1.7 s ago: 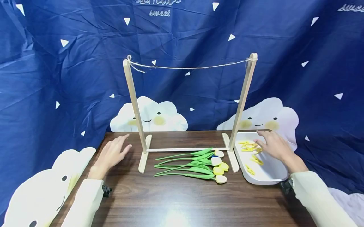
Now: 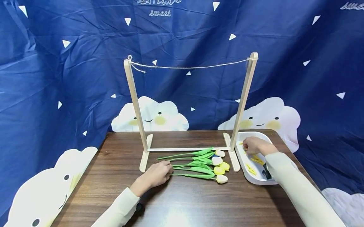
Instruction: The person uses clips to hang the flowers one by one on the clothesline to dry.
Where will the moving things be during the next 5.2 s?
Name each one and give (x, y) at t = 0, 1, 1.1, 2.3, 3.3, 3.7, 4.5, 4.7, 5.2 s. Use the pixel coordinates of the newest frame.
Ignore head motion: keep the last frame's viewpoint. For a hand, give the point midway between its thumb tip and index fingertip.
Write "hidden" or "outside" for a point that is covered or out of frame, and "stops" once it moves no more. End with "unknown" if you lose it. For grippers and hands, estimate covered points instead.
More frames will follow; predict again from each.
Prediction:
cream tulip with green stem: (193, 175) (194, 173) (194, 172) (192, 161) (167, 139) (160, 125) (151, 99) (151, 99) (150, 92)
yellow clothespin: hidden (249, 141) (249, 141) (252, 124) (227, 124) (202, 115) (171, 84) (167, 74) (152, 63)
left hand: (173, 174) (176, 169) (176, 168) (179, 152) (168, 120) (165, 103) (154, 78) (155, 76) (153, 72)
right hand: (252, 151) (250, 144) (250, 143) (252, 122) (227, 124) (202, 115) (173, 83) (170, 71) (156, 56)

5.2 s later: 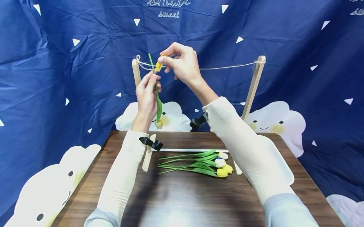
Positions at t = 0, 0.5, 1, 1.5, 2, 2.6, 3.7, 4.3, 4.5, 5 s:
yellow clothespin: (160, 64) (152, 65) stops
left hand: (161, 72) (160, 72) (161, 72) (161, 76) (155, 84) (163, 109) (172, 150) (173, 161) (175, 163) (176, 166)
right hand: (165, 57) (158, 56) (159, 59) (166, 55) (189, 62) (226, 88) (261, 129) (255, 139) (253, 143) (254, 148)

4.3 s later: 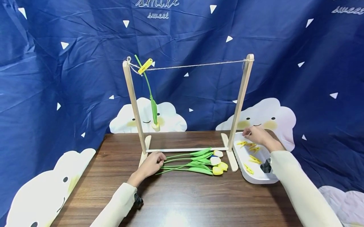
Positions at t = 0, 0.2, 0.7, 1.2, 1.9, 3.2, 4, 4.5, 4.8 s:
white tulip with green stem: (190, 165) (190, 165) (190, 164) (190, 164) (190, 159) (184, 143) (178, 132) (170, 121) (170, 116)
yellow clothespin: (243, 144) (243, 144) (243, 144) (241, 144) (242, 143) (247, 126) (247, 118) (235, 117) (222, 115)
left hand: (169, 161) (170, 163) (171, 166) (170, 163) (171, 156) (178, 133) (178, 124) (175, 112) (175, 105)
right hand: (248, 136) (247, 139) (247, 145) (246, 147) (246, 146) (247, 125) (244, 117) (233, 117) (221, 116)

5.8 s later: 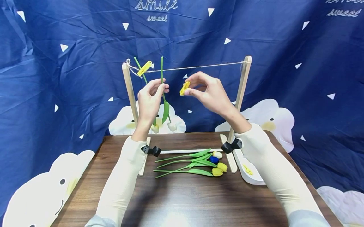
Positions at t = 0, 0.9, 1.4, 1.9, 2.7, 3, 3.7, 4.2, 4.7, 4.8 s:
yellow clothespin: (185, 88) (163, 65) (158, 70) stops
left hand: (169, 82) (165, 79) (163, 80) (163, 81) (159, 84) (159, 95) (163, 129) (165, 147) (167, 155) (168, 156)
right hand: (190, 87) (170, 59) (165, 64) (171, 61) (203, 81) (220, 94) (240, 114) (251, 124) (254, 135) (254, 138)

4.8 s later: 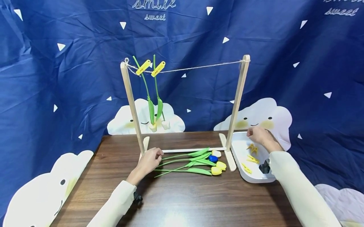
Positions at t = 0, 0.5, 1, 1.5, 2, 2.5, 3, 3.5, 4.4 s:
pale pink-yellow tulip with green stem: (189, 154) (189, 154) (189, 154) (189, 153) (189, 153) (189, 153) (190, 150) (192, 148) (195, 134)
yellow clothespin: (251, 147) (251, 147) (247, 145) (247, 145) (247, 142) (246, 138) (248, 133) (250, 124) (249, 106)
left hand: (167, 155) (165, 160) (164, 161) (165, 159) (165, 158) (165, 157) (168, 152) (173, 145) (184, 131)
right hand: (253, 136) (256, 145) (253, 143) (252, 146) (254, 145) (249, 138) (250, 132) (249, 122) (247, 103)

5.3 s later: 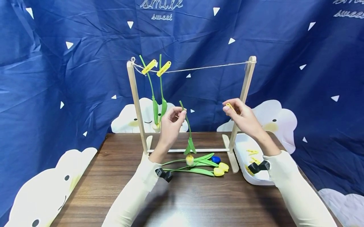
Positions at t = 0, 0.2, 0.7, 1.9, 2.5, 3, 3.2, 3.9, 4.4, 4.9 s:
pale pink-yellow tulip with green stem: (190, 132) (186, 128) (185, 116) (180, 98) stops
yellow clothespin: (231, 108) (225, 108) (207, 104) (190, 68) (179, 69) stops
left hand: (189, 111) (188, 106) (188, 90) (185, 78) (181, 79) (181, 78) (180, 78) (181, 86) (175, 104) (171, 132)
right hand: (228, 106) (221, 107) (207, 103) (197, 64) (186, 62) (184, 63) (185, 61) (206, 65) (236, 78) (255, 103)

